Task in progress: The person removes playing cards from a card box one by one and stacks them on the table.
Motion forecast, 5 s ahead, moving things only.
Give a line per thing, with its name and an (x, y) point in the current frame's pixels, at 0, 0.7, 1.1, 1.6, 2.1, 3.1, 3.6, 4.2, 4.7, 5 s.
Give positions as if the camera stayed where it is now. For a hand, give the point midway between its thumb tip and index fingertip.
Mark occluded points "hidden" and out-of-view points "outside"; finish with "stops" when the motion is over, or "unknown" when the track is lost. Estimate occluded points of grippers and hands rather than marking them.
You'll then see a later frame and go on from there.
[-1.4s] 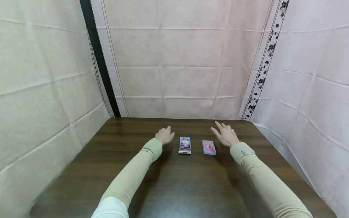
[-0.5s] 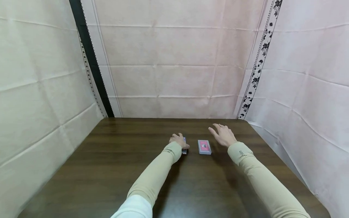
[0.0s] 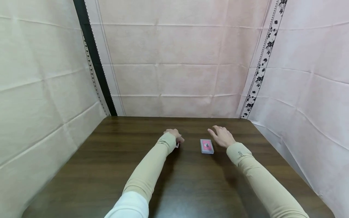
red and purple card box: (177, 143) (163, 137) (163, 133) (165, 132) (167, 131) (167, 133) (166, 133) (167, 131) (164, 131) (164, 130)
left hand: (176, 141) (164, 134) (165, 128) (165, 128) (167, 127) (170, 131) (166, 130) (167, 128) (162, 128) (161, 127)
right hand: (209, 128) (194, 128) (176, 129) (167, 134) (168, 133) (168, 134) (167, 133) (166, 135) stops

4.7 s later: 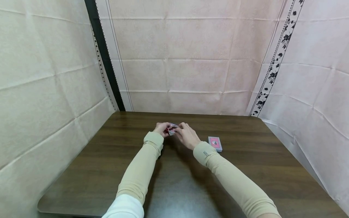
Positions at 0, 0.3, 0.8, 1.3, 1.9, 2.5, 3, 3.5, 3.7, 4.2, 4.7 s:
pink-backed playing card: (172, 132) (173, 132) (176, 131) (181, 131) (195, 130) (205, 131) (209, 133) (212, 136) (212, 137) (213, 139) (215, 140)
left hand: (170, 125) (168, 124) (167, 123) (161, 122) (161, 121) (162, 120) (162, 119) (162, 120) (162, 120) (163, 121) (165, 121)
right hand: (174, 132) (173, 134) (177, 133) (182, 135) (195, 131) (205, 132) (209, 134) (212, 138) (212, 139) (212, 141) (208, 134)

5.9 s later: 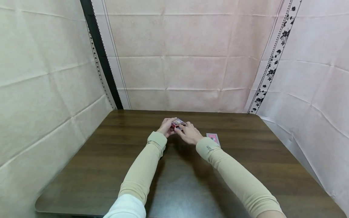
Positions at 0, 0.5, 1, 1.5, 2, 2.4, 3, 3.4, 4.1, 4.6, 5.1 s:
red and purple card box: (177, 123) (175, 124) (172, 124) stops
pink-backed playing card: hidden (178, 129) (177, 129) (177, 130) (183, 129) (191, 128) (202, 129) (208, 131) (211, 137) stops
left hand: (173, 119) (170, 119) (167, 119) stops
right hand: (175, 128) (174, 130) (175, 130) (178, 132) (184, 131) (192, 130) (201, 130) (206, 132) (210, 138) (210, 138) (206, 133)

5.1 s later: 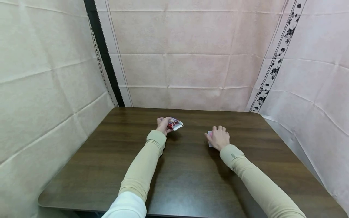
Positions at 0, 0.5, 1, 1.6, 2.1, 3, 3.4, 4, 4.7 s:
pink-backed playing card: hidden hidden (182, 128) (181, 129) (181, 126) (197, 127) (203, 128) (211, 132) (212, 136)
left hand: (167, 118) (171, 118) (175, 117) (172, 119) (167, 120) stops
right hand: (207, 132) (179, 128) (177, 128) (180, 131) (182, 129) (197, 128) (202, 129) (210, 131) (212, 135)

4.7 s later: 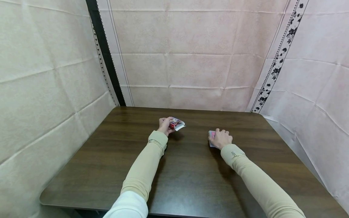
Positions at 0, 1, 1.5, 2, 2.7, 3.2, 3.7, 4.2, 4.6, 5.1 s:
right hand: (213, 135) (212, 136) (200, 129) (176, 129) (176, 130) (177, 130) (179, 128) (179, 129) (180, 130) (184, 132)

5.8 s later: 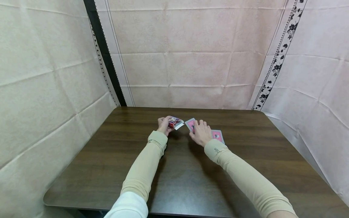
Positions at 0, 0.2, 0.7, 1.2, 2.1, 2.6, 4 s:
pink-backed playing card: (191, 125) (194, 125) (200, 126) (205, 127) (214, 132) (214, 133) (216, 136)
right hand: (192, 128) (194, 128) (199, 127) (205, 128) (214, 133) (214, 134) (185, 129)

